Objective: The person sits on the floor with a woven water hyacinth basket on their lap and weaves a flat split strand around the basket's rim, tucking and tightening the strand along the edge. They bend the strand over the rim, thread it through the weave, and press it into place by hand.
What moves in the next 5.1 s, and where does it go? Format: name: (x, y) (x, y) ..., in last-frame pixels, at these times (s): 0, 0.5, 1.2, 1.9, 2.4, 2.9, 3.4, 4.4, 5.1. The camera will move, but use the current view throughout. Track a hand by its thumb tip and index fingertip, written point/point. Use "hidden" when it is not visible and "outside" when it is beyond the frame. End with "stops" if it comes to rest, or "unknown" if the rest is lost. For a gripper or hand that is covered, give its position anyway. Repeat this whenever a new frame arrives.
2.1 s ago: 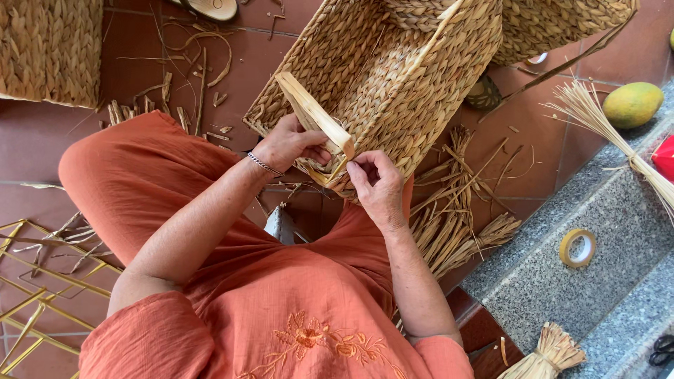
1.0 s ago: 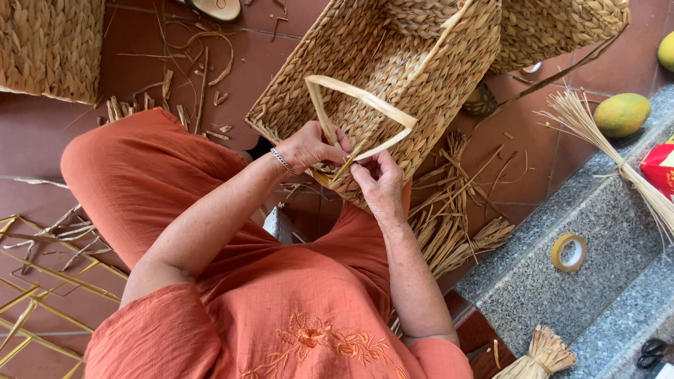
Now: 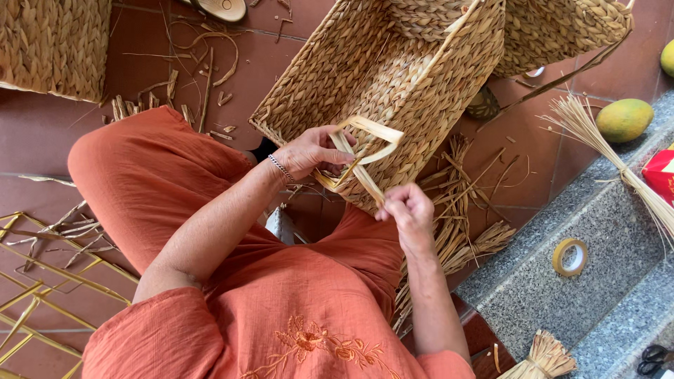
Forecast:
flat split water hyacinth strand: (369, 142) (388, 226) (365, 189) (361, 193) (320, 210) (305, 142) (253, 96) (305, 135) (336, 128)
left hand: (348, 158)/(352, 143) (346, 164)/(353, 152) (358, 157)/(346, 156) (350, 161)/(345, 152) (340, 165)/(340, 149) (285, 109)/(292, 105) (198, 48)/(151, 17) (307, 137)/(310, 135) (351, 164)/(349, 159)
right hand: (391, 201)/(392, 201) (432, 292)/(437, 291) (369, 196)/(370, 192) (363, 205)/(366, 218) (333, 214)/(333, 218) (352, 165)/(353, 161) (355, 172)/(366, 143) (349, 191)/(363, 177) (359, 173)/(367, 165)

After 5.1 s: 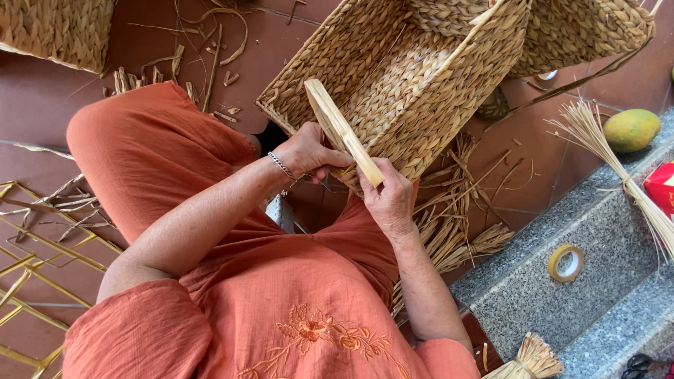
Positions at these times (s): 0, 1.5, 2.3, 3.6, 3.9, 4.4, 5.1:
flat split water hyacinth strand: (337, 121) (367, 173) (387, 228) (342, 207) (345, 201) (272, 121) (253, 92)
left hand: (350, 159)/(348, 154) (355, 156)/(358, 150) (357, 168)/(357, 167) (358, 184)/(355, 167) (335, 156)/(347, 157) (232, 94)/(241, 92) (183, 71)/(178, 39)
right hand: (357, 169)/(367, 162) (400, 233)/(400, 237) (421, 293)/(421, 284) (351, 218)/(359, 227) (367, 162)/(365, 146) (362, 175)/(374, 148) (357, 180)/(363, 171)

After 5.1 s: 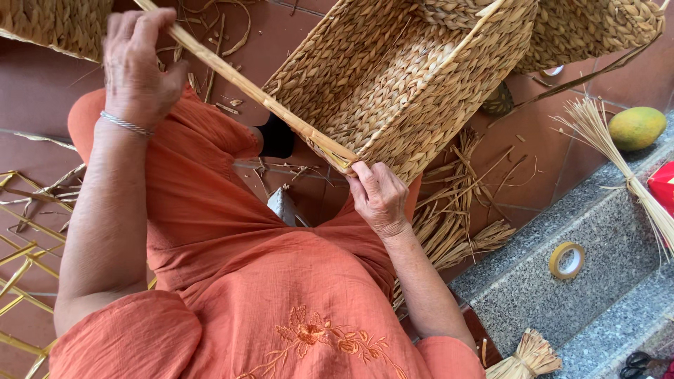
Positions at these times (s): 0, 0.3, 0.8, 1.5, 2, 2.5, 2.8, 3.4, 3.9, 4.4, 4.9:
flat split water hyacinth strand: (242, 82) (246, 86) (322, 104) (341, 87) (330, 107) (357, 155) (377, 197) (381, 199) (371, 185) (382, 215) (373, 191)
left hand: (173, 60)/(167, 26) (188, 32)/(215, 57) (334, 136)/(332, 125) (351, 156)/(347, 138) (350, 155)/(351, 148) (357, 151)/(355, 144) (355, 158)/(359, 142) (359, 163)/(365, 154) (359, 162)/(358, 128) (361, 162)/(365, 156) (363, 164)/(357, 158)
right hand: (349, 174)/(354, 164) (349, 174)/(359, 161) (352, 176)/(363, 163) (360, 168)/(370, 164) (361, 167)/(369, 157) (388, 189)/(385, 194) (403, 243)/(403, 248) (409, 252)/(409, 252) (374, 203)/(378, 217) (394, 260)/(399, 259) (369, 196)/(374, 211)

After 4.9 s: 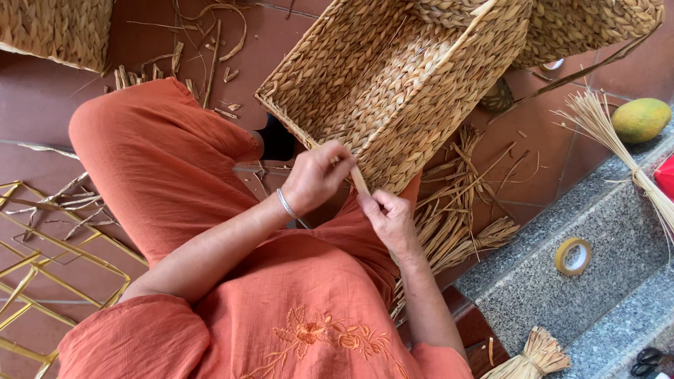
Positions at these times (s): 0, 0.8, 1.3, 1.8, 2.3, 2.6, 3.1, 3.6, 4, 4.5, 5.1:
rectangular woven water hyacinth basket: (398, 78) (398, 79) (399, 72) (402, 65) (409, 91) (401, 105) (407, 122) (406, 120) (402, 116) stops
flat split water hyacinth strand: (364, 192) (358, 195) (324, 196) (336, 183) (409, 215) (387, 132) (409, 47) (404, 88) (455, 105) (516, 100) (514, 105)
left hand: (353, 166)/(347, 160) (350, 171)/(349, 156) (342, 161)/(347, 141) (336, 139)/(338, 136) (416, 150)/(430, 150) (400, 125)/(422, 137) (396, 19)/outside (361, 11)/outside (446, 132)/(446, 135) (443, 187)/(453, 171) (448, 185)/(458, 174)
right hand: (362, 197)/(367, 211) (354, 201)/(361, 217) (332, 206)/(338, 206) (361, 175)/(399, 145) (454, 187)/(487, 161) (452, 204)/(486, 172) (450, 202)/(476, 179) (447, 199)/(476, 180) (446, 196)/(473, 181) (445, 196)/(467, 200) (442, 197)/(460, 202)

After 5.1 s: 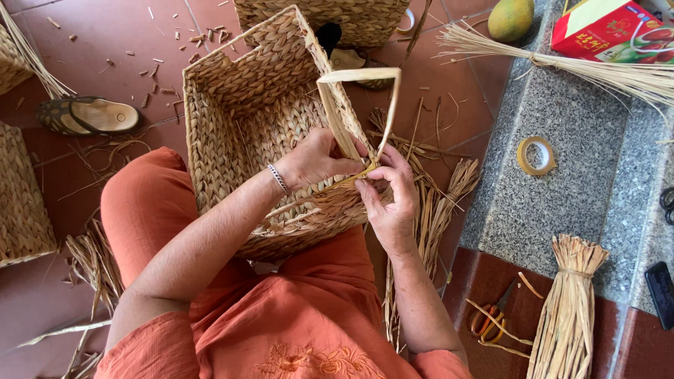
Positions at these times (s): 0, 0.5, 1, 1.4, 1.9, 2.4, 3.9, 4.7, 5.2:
flat split water hyacinth strand: (356, 76) (354, 85) (375, 237) (366, 235) (392, 208) (429, 245) (307, 91) (357, 107) (351, 101)
left hand: (359, 168)/(363, 154) (354, 183)/(345, 170) (354, 183)/(348, 174) (359, 176)/(356, 167) (355, 184)/(340, 184) (375, 188)/(381, 170) (260, 30)/(260, 29) (364, 177)/(364, 159) (364, 168)/(368, 157)
right hand: (357, 181)/(370, 177) (371, 195)/(383, 199) (429, 332)/(414, 326) (378, 260)/(376, 238) (401, 217)/(407, 238) (442, 219)/(421, 239) (369, 185)/(390, 169) (366, 185)/(381, 182) (363, 183)/(376, 177)

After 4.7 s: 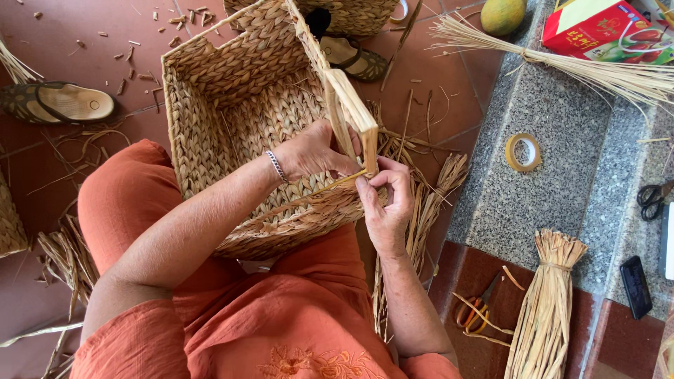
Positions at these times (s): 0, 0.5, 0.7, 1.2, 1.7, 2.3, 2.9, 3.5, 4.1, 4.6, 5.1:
flat split water hyacinth strand: (350, 100) (344, 94) (345, 106) (366, 194) (367, 228) (355, 200) (334, 232) (274, 101) (289, 87) (302, 109) (310, 124)
left hand: (355, 172)/(356, 154) (356, 163)/(360, 152) (358, 168)/(361, 154) (355, 179)/(347, 175) (352, 177)/(347, 173) (346, 180)/(341, 174) (351, 192)/(361, 162) (297, 113)/(307, 120) (259, 52)/(248, 26) (265, 72)/(276, 89) (338, 155)/(342, 147)
right hand: (359, 181)/(373, 179) (355, 180)/(368, 173) (355, 178)/(367, 178) (382, 263)/(389, 266) (396, 299)/(383, 287) (349, 212)/(350, 219) (321, 254)/(341, 250) (360, 184)/(386, 155) (356, 167)/(381, 127) (356, 181)/(392, 145) (359, 182)/(393, 149)

